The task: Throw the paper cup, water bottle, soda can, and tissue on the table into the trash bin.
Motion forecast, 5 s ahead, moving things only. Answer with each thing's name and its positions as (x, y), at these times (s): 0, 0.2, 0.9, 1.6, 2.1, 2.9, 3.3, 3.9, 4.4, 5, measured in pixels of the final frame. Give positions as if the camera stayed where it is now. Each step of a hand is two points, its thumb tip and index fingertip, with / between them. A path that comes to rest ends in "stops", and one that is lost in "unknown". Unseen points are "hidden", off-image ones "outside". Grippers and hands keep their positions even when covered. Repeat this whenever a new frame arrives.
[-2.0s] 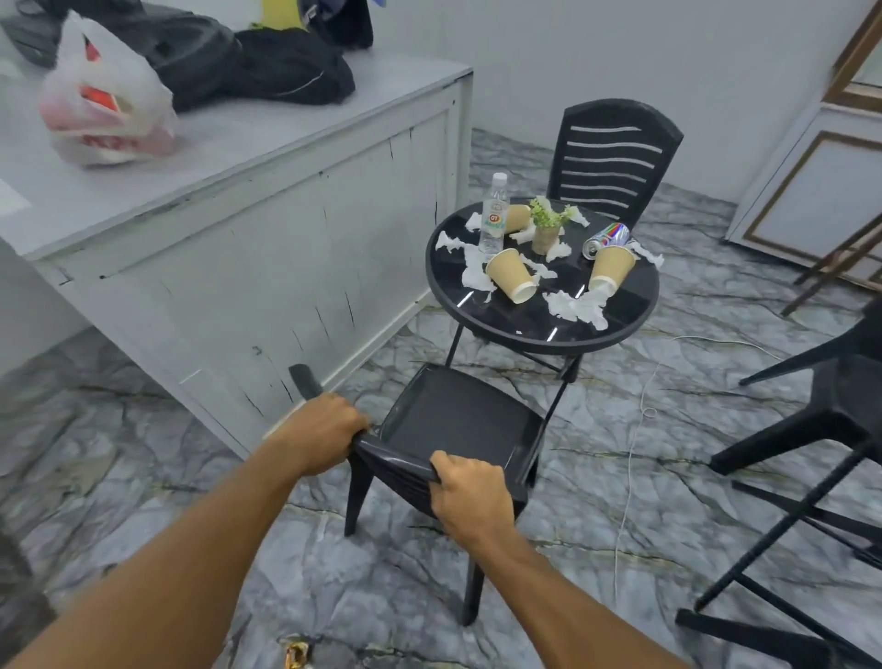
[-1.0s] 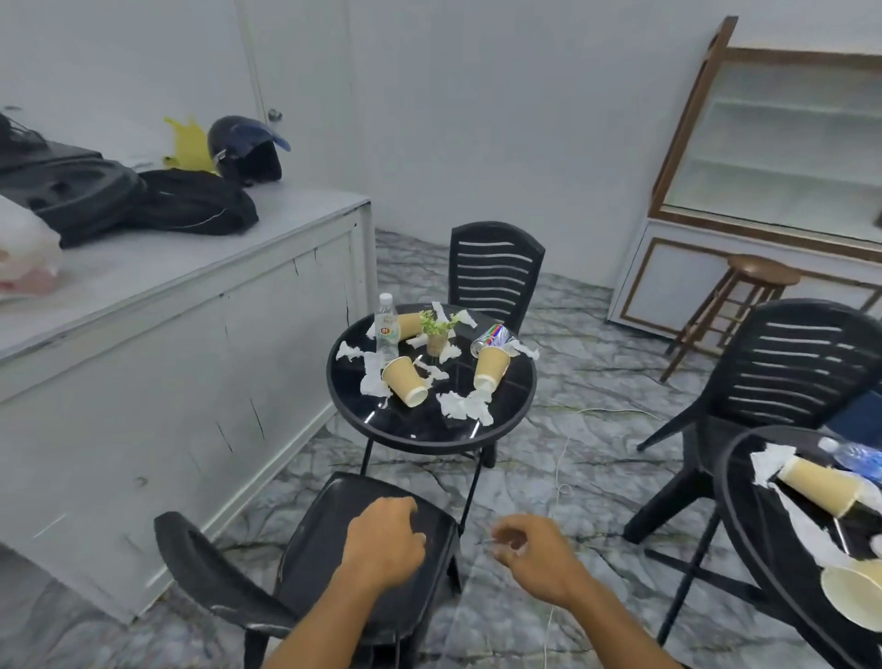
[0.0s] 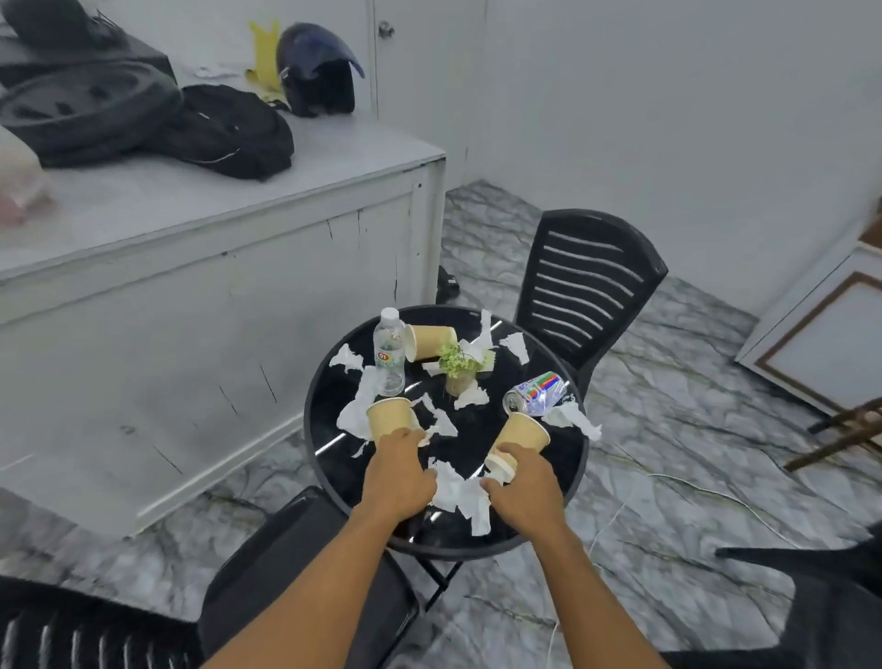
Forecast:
brown paper cup: (393, 421) (392, 424) (387, 447) (76, 619) outside outside stops
brown paper cup: (518, 441) (509, 442) (496, 458) (169, 515) outside outside outside stops
left hand: (433, 469)/(422, 429) (423, 447)/(395, 407) (415, 457)/(391, 392) outside unknown
right hand: (481, 480)/(497, 446) (484, 456)/(516, 414) (513, 462)/(508, 394) (113, 636)/(95, 509) outside outside outside (376, 476)/(376, 434) (426, 383)/(423, 360) (425, 334)/(419, 329)

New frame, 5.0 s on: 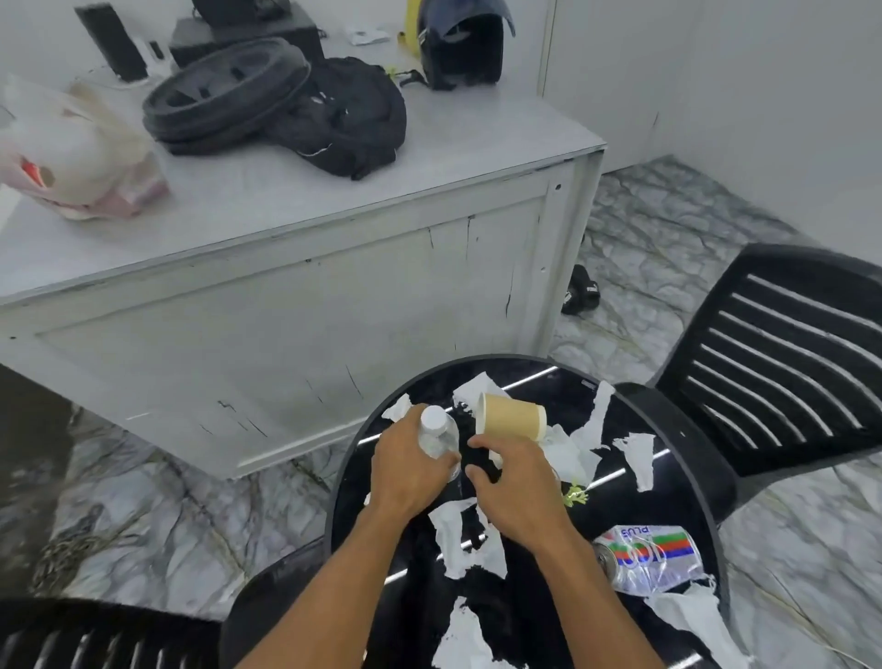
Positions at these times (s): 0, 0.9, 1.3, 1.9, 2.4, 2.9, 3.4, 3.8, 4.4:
brown paper cup: (511, 419) (511, 419) (511, 419) (511, 419) (511, 419) (511, 419) (511, 419) (511, 419) (530, 417)
clear water bottle: (438, 439) outside outside outside outside stops
left hand: (460, 457)/(444, 420) outside unknown
right hand: (470, 462)/(467, 447) outside outside outside outside outside outside outside/(560, 653) (626, 577)/(612, 517)

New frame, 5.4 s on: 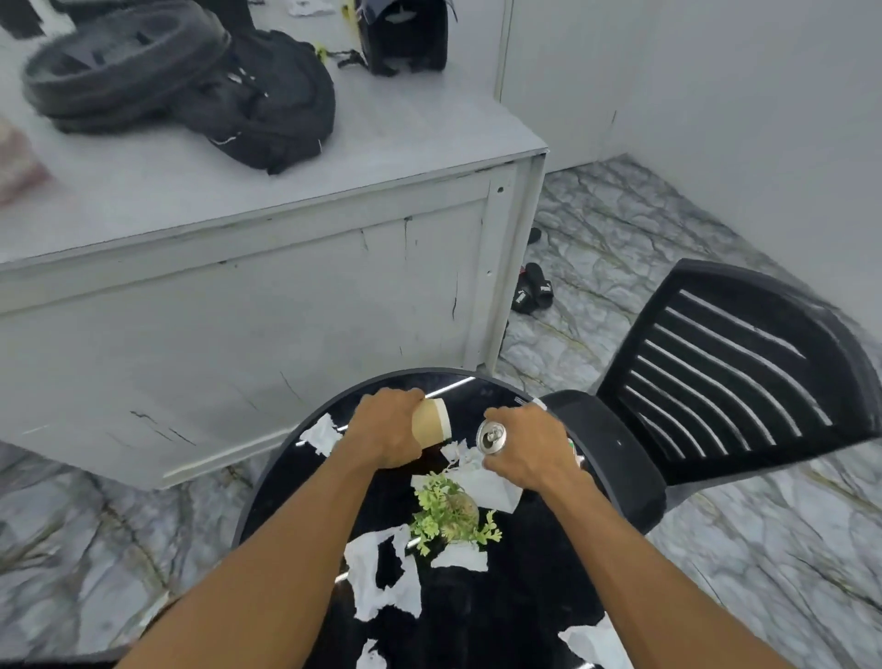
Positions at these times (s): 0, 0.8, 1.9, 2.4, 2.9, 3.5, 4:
brown paper cup: (427, 422) outside outside hidden hidden hidden hidden
silver soda can: (499, 436) outside outside hidden hidden hidden hidden
bunch of white tissue scraps: (371, 657) (371, 657) (371, 657) (371, 657) (371, 657) (371, 657) outside

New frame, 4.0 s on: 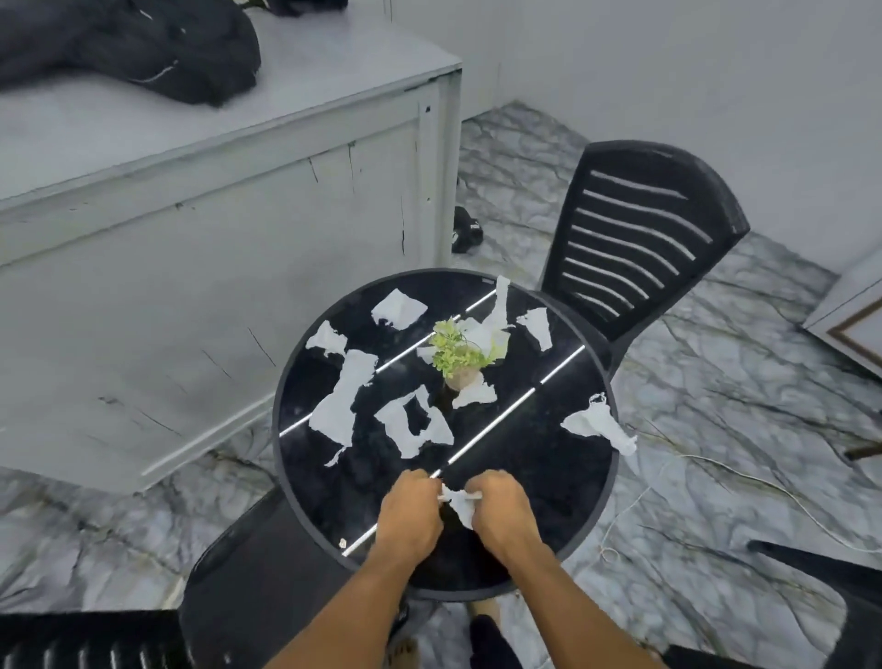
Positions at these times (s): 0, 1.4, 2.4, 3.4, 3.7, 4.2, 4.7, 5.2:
bunch of white tissue scraps: (459, 502) (421, 456) outside outside outside outside stops
left hand: (428, 499)/(440, 499) (361, 446)/(362, 434) outside outside outside outside outside (361, 546)/(351, 488)
right hand: (482, 505)/(473, 513) (447, 437)/(422, 423) outside outside outside outside outside (388, 513)/(369, 471)

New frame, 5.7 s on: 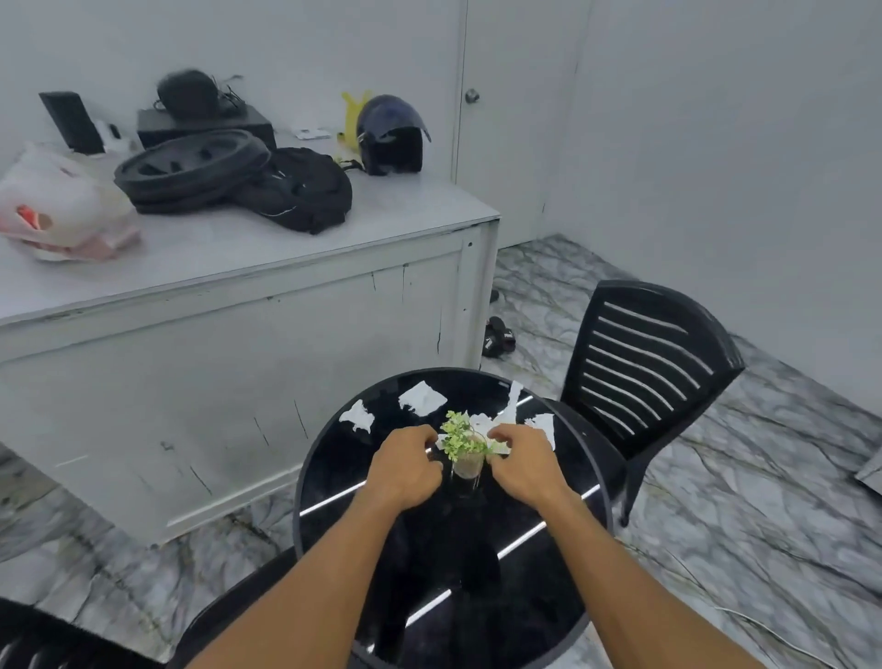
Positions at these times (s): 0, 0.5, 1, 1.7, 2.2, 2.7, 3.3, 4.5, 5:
bunch of white tissue pieces: (496, 422) (496, 422) (469, 427) (462, 431) (383, 414) (208, 550) outside outside outside
left hand: (437, 463)/(438, 435) (413, 431)/(415, 412) (378, 433)/(357, 411) (432, 417)/(433, 403) (335, 438)/(345, 427) (126, 638)/(138, 632) unknown
right hand: (491, 460)/(487, 435) (506, 426)/(498, 406) (482, 424)/(478, 405) (482, 421)/(478, 407) (405, 393)/(395, 392) (219, 544)/(215, 547) outside outside unknown

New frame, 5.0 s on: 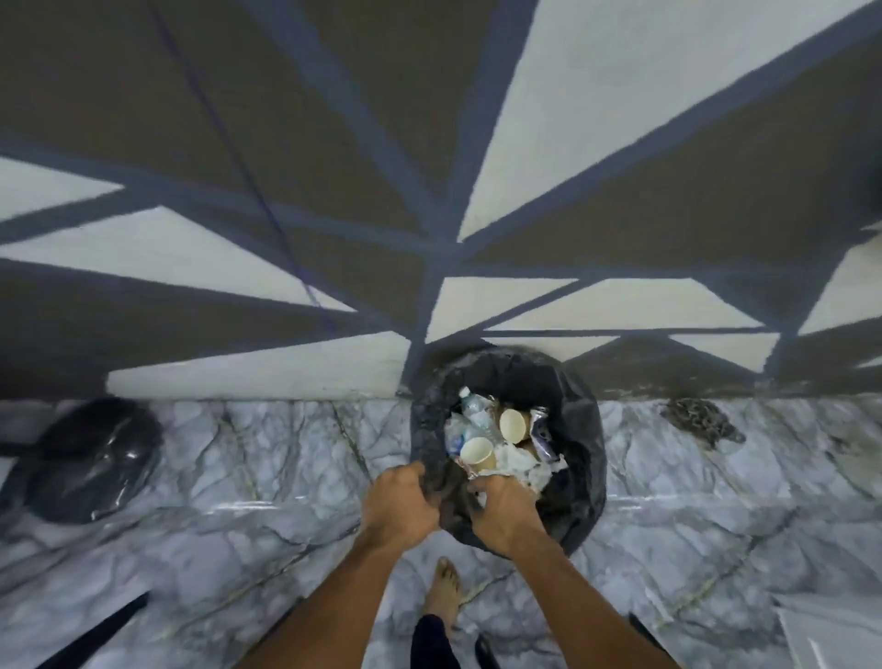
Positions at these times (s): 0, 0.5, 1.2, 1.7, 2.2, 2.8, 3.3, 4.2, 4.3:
tan paper cup: hidden hidden hidden hidden hidden hidden outside (511, 431) (521, 400)
tan paper cup: hidden outside outside outside outside outside outside (538, 409) (542, 395)
left hand: (436, 497)/(431, 485) outside unknown
right hand: (474, 509)/(468, 498) outside unknown

